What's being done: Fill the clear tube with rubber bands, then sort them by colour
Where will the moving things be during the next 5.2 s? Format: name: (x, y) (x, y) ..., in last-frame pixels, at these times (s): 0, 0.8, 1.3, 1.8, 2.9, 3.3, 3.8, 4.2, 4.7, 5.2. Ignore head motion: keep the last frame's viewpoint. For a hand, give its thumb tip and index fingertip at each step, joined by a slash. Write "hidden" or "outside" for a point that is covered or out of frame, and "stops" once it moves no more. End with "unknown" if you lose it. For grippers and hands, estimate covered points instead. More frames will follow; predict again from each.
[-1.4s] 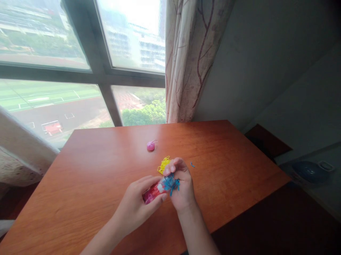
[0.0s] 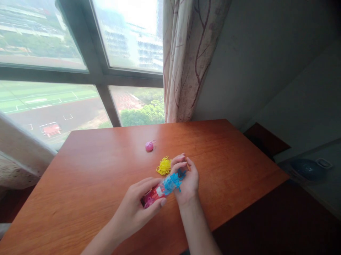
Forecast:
clear plastic tube: (159, 191) (160, 193) (157, 192) (155, 191) (154, 187) (156, 189) (156, 187) (155, 185) stops
bunch of blue rubber bands: (173, 181) (175, 183) (171, 184) (166, 185) (166, 177) (166, 183) (164, 180) (163, 179) stops
left hand: (165, 198)/(168, 187) (166, 200)/(168, 195) (164, 197)/(167, 188) (160, 194)/(164, 183) (162, 191)/(162, 186) (162, 195)/(165, 183) (161, 193)/(163, 178) (162, 191)/(164, 174) stops
right hand: (185, 157)/(187, 156) (187, 159)/(186, 151) (175, 172)/(174, 159) (168, 179)/(168, 163) (175, 161)/(164, 165) (168, 164)/(156, 167) (169, 165)/(162, 163) (170, 163)/(159, 166) (167, 172)/(157, 163) (171, 172)/(164, 163)

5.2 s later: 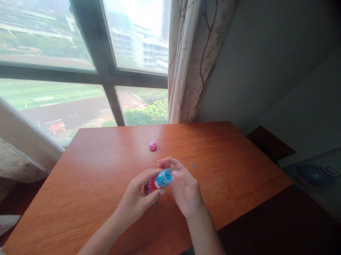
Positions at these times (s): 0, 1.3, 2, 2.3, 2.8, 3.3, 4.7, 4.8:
clear plastic tube: (157, 183) (147, 174) (155, 180) (158, 183) stops
bunch of blue rubber bands: (164, 178) (153, 168) (162, 175) (165, 178) (162, 177) (162, 182) (160, 183) (159, 182)
single blue rubber band: (193, 165) (194, 167) (179, 170) (172, 173) hidden hidden hidden hidden
left hand: (163, 189)/(165, 174) (155, 178)/(154, 165) (160, 185)/(163, 171) (160, 188)/(165, 173) (160, 185)/(164, 171) (158, 188)/(165, 174) stops
right hand: (174, 172)/(168, 163) (195, 166)/(193, 167) (179, 170)/(177, 170) (172, 174)/(169, 174) (176, 180)/(163, 178) (178, 200)/(164, 192) (177, 206)/(159, 185) (174, 206)/(157, 188)

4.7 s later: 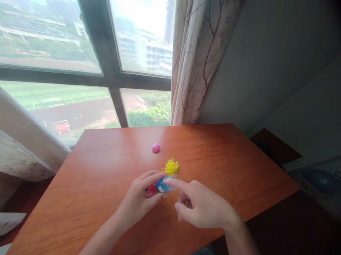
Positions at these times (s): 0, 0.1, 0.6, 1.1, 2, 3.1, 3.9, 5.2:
clear plastic tube: (159, 186) (159, 186) (147, 172) (148, 174) (151, 176) (167, 183) (168, 179) (167, 180)
bunch of blue rubber bands: (163, 185) (162, 184) (150, 168) (152, 170) (155, 172) (169, 182) (170, 178) (169, 178)
bunch of yellow rubber bands: (172, 168) (172, 168) (172, 168) (165, 170) (180, 156) (188, 160) stops
left hand: (162, 191)/(169, 178) (162, 191)/(169, 177) (153, 176)/(150, 162) (155, 177)/(154, 165) (157, 179)/(156, 166) (170, 187)/(173, 179) (171, 184)/(172, 180) (170, 183)/(171, 180)
right hand: (180, 209)/(162, 187) (178, 208)/(160, 189) (168, 174)/(172, 157) (157, 174)/(165, 165) (172, 150)/(176, 160) (187, 146)/(187, 156) (185, 147)/(187, 158) (188, 146)/(184, 153)

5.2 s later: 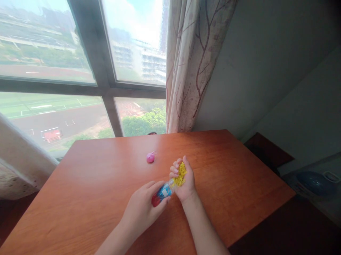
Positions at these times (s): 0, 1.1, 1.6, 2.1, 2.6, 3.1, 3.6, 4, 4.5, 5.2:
clear plastic tube: (163, 193) (161, 190) (159, 187) (157, 187) (159, 189) (160, 187) (161, 190) (162, 191) (162, 189) (159, 189)
bunch of blue rubber bands: (165, 192) (161, 189) (159, 186) (158, 186) (160, 188) (160, 187) (160, 190) (162, 191) (161, 189) (159, 188)
bunch of yellow rubber bands: (180, 174) (172, 178) (169, 177) (168, 178) (170, 183) (170, 180) (170, 181) (172, 184) (172, 180) (170, 183)
left hand: (166, 197)/(167, 193) (165, 192)/(166, 180) (165, 190)/(165, 182) (163, 189)/(163, 180) (163, 192)/(164, 181) (163, 192)/(165, 179) (162, 195)/(165, 181) (165, 195)/(167, 182) (167, 193)/(167, 183) (166, 191)/(165, 185)
right hand: (184, 156)/(180, 163) (178, 159)/(174, 170) (174, 160)/(171, 171) (167, 170)/(169, 166) (167, 174)/(173, 170) (169, 169)/(170, 165) (173, 161)/(169, 163) (179, 159)/(173, 167) (175, 169)/(175, 158) (168, 174)/(170, 177)

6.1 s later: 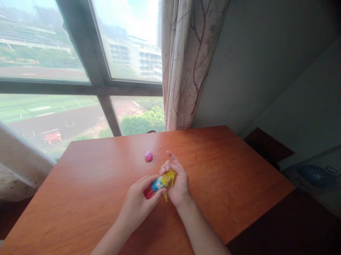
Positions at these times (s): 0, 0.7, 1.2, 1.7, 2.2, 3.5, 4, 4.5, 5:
clear plastic tube: (157, 186) (158, 187) (160, 190) (162, 190) (161, 188) (161, 189) (158, 187) (155, 187) (155, 187)
bunch of blue rubber bands: (157, 186) (158, 186) (159, 190) (160, 192) (160, 189) (159, 190) (157, 188) (155, 187) (154, 187)
bunch of yellow rubber bands: (168, 177) (169, 180) (170, 182) (173, 180) (170, 180) (170, 181) (166, 178) (163, 178) (162, 180)
left hand: (163, 189)/(163, 180) (164, 190)/(166, 180) (164, 196)/(167, 186) (167, 195)/(168, 186) (165, 191)/(166, 181) (164, 193)/(165, 179) (163, 189)/(163, 178) (162, 189)/(162, 176) (160, 189)/(160, 175)
right hand: (170, 166)/(170, 157) (172, 166)/(172, 165) (182, 157)/(181, 158) (181, 158)/(179, 155) (173, 170)/(173, 155) (177, 161)/(174, 150) (173, 165)/(164, 156) (168, 174)/(170, 156) (165, 177)/(165, 161)

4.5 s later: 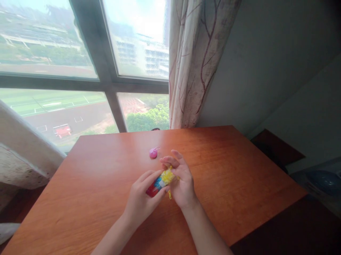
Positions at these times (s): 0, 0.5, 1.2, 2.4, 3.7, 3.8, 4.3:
clear plastic tube: (159, 183) (159, 183) (157, 177) (154, 177) (157, 179) (160, 181) (164, 183)
bunch of blue rubber bands: (159, 183) (158, 183) (154, 179) (153, 177) (155, 180) (158, 182) (161, 186)
bunch of yellow rubber bands: (167, 176) (166, 177) (163, 171) (161, 170) (163, 173) (166, 176) (170, 180)
left hand: (166, 186)/(166, 173) (163, 186)/(164, 172) (161, 181)/(161, 170) (159, 179)/(159, 169) (161, 183)/(163, 172) (163, 186)/(164, 174) (164, 189)/(167, 176)
right hand: (173, 171)/(174, 153) (170, 175)/(170, 159) (182, 161)/(181, 161) (185, 173)/(181, 173) (177, 184)/(174, 183) (178, 179)/(177, 178) (176, 179)/(175, 176)

